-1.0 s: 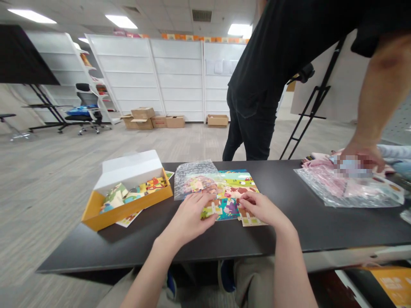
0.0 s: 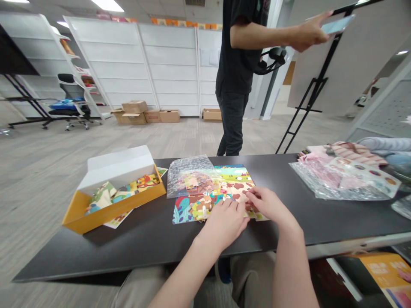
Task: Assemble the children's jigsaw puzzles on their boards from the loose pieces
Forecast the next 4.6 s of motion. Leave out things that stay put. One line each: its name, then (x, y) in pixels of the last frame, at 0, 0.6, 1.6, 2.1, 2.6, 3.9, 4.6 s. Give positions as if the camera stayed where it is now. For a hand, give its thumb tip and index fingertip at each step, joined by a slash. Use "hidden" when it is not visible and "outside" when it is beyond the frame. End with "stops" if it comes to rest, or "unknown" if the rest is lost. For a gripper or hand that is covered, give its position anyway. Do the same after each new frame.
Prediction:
left hand: (248, 219)/(245, 204) (247, 223)/(245, 204) (243, 229)/(240, 218) (257, 223)/(254, 211) (258, 222)/(253, 211) (201, 219)/(196, 212) (204, 219)/(202, 205)
right hand: (247, 193)/(248, 201) (241, 203)/(245, 202) (266, 196)/(268, 201) (264, 196)/(266, 202) (256, 204)/(261, 202) (250, 197)/(257, 194) (249, 198)/(251, 190)

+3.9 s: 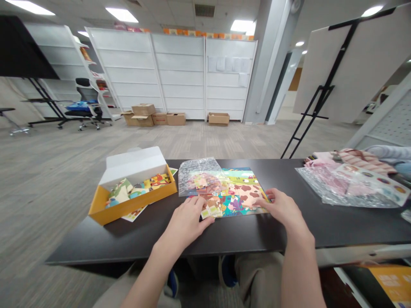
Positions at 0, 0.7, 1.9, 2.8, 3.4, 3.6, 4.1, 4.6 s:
bunch of fence-pattern puzzle pieces: (211, 209) (213, 209) (214, 206) (218, 204) (217, 196) (216, 196) (228, 189) (208, 188)
left hand: (211, 217)/(206, 210) (214, 217)/(212, 204) (213, 215)/(215, 195) (220, 213)/(223, 196) (218, 195)/(213, 183) (214, 196)/(211, 181) (195, 191)/(199, 190) (197, 192)/(204, 176)
right hand: (257, 199)/(264, 197) (257, 200)/(258, 192) (253, 195)/(254, 192) (225, 197)/(225, 200) (223, 195)/(226, 191) (223, 197)/(220, 190) (234, 186)/(232, 186) (208, 189)/(205, 186)

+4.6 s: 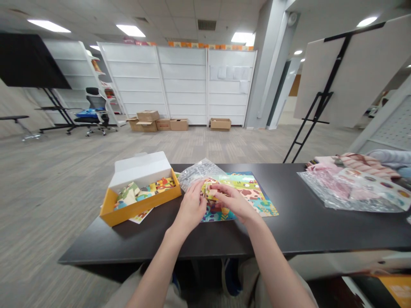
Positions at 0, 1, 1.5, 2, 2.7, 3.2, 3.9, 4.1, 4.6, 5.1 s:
bunch of cow-pattern puzzle pieces: (249, 194) (247, 203) (237, 214) (232, 215) (232, 215) (232, 218) (228, 208) (226, 207) (225, 199) (219, 196)
left hand: (201, 195)/(207, 180) (198, 199)/(204, 198) (237, 229)/(239, 209) (238, 224)/(233, 209) (239, 224)/(231, 212) (239, 232)/(232, 209) (230, 220)/(231, 201) (227, 213)/(227, 198) (229, 204)/(224, 193) (222, 197)/(215, 188)
right hand: (212, 192)/(208, 189) (247, 213)/(251, 204) (237, 208)/(238, 208) (252, 196)/(257, 193) (256, 191)/(253, 189) (257, 187)/(258, 183) (246, 194)/(248, 191) (246, 195)/(249, 192) (228, 196)/(232, 190) (225, 198)/(223, 199)

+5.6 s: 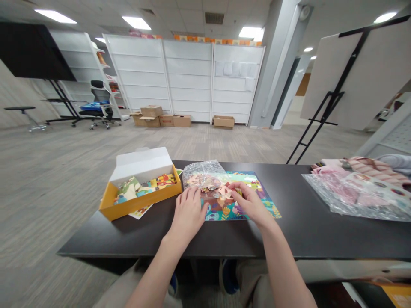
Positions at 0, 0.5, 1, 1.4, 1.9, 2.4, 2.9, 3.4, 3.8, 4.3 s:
farm puzzle section with red barn: (234, 181) (234, 181) (234, 181) (234, 181) (234, 181) (234, 181) (233, 186) (234, 186) (234, 188) (232, 201)
bunch of cow-pattern puzzle pieces: (225, 192) (213, 190) (209, 191) hidden hidden hidden hidden hidden hidden hidden
left hand: (203, 202)/(201, 190) (206, 199)/(206, 180) (206, 205)/(209, 187) (209, 206)/(215, 193) (200, 200)/(202, 203) (217, 214)/(216, 214) (213, 213)/(211, 200) (217, 213)/(213, 198) (222, 211)/(218, 197) (219, 206)/(214, 190)
right hand: (230, 190)/(229, 190) (215, 192)/(220, 191) (212, 192)/(210, 187) (230, 193)/(225, 189) (232, 205)/(227, 200) (231, 202)/(231, 199) (235, 197)/(233, 197) (236, 200)/(236, 199) (236, 197)/(235, 196) (243, 209)/(243, 204)

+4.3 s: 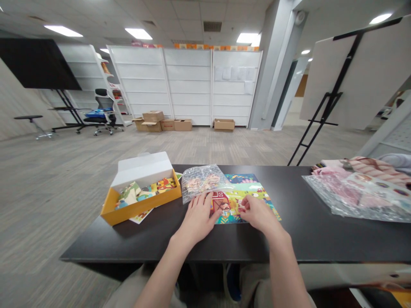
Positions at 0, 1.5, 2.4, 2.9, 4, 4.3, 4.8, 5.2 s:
farm puzzle section with red barn: (231, 204) (229, 215) (227, 216) (226, 217) (221, 222) stops
pale green corner puzzle piece: (258, 193) (273, 201) (265, 201) (265, 201) (237, 199) (218, 204) (223, 199) (205, 196)
left hand: (219, 210)/(213, 194) (217, 238)/(214, 212) (221, 217)/(220, 201) (220, 220)/(222, 207) (224, 222)/(222, 205) (223, 213)/(219, 198) (206, 203)/(207, 203) (196, 201)/(200, 183)
right hand: (243, 212)/(243, 207) (270, 197)/(270, 196) (261, 201)/(268, 198) (262, 200)/(268, 195) (241, 192)/(245, 190) (222, 201)/(229, 203) (228, 198)/(229, 200) (207, 200)/(207, 194)

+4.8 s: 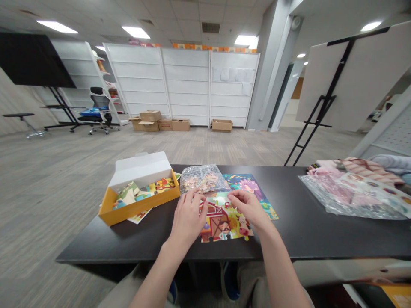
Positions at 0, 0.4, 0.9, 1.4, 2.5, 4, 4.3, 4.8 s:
pale green corner puzzle piece: (222, 198) (204, 196) hidden hidden hidden hidden hidden hidden
light blue sky puzzle piece: (244, 199) (244, 199) (244, 199) (242, 200) (226, 201) (224, 209) (220, 208) hidden
lime green grass puzzle piece: hidden hidden (243, 212) (243, 212) (243, 212) (253, 204) (231, 208) (224, 203)
left hand: (206, 203)/(206, 202) (196, 201)/(199, 183) (201, 206)/(207, 199) (230, 242)/(231, 218) (231, 215)/(224, 199) (223, 217)/(224, 203) (232, 221)/(229, 204) (222, 208)/(218, 194)
right hand: (227, 197)/(228, 200) (207, 199)/(206, 193) (241, 194)/(236, 193) (246, 198)/(247, 192) (230, 203)/(234, 199) (255, 200)/(255, 199) (234, 203)/(236, 201) (238, 201)/(239, 199)

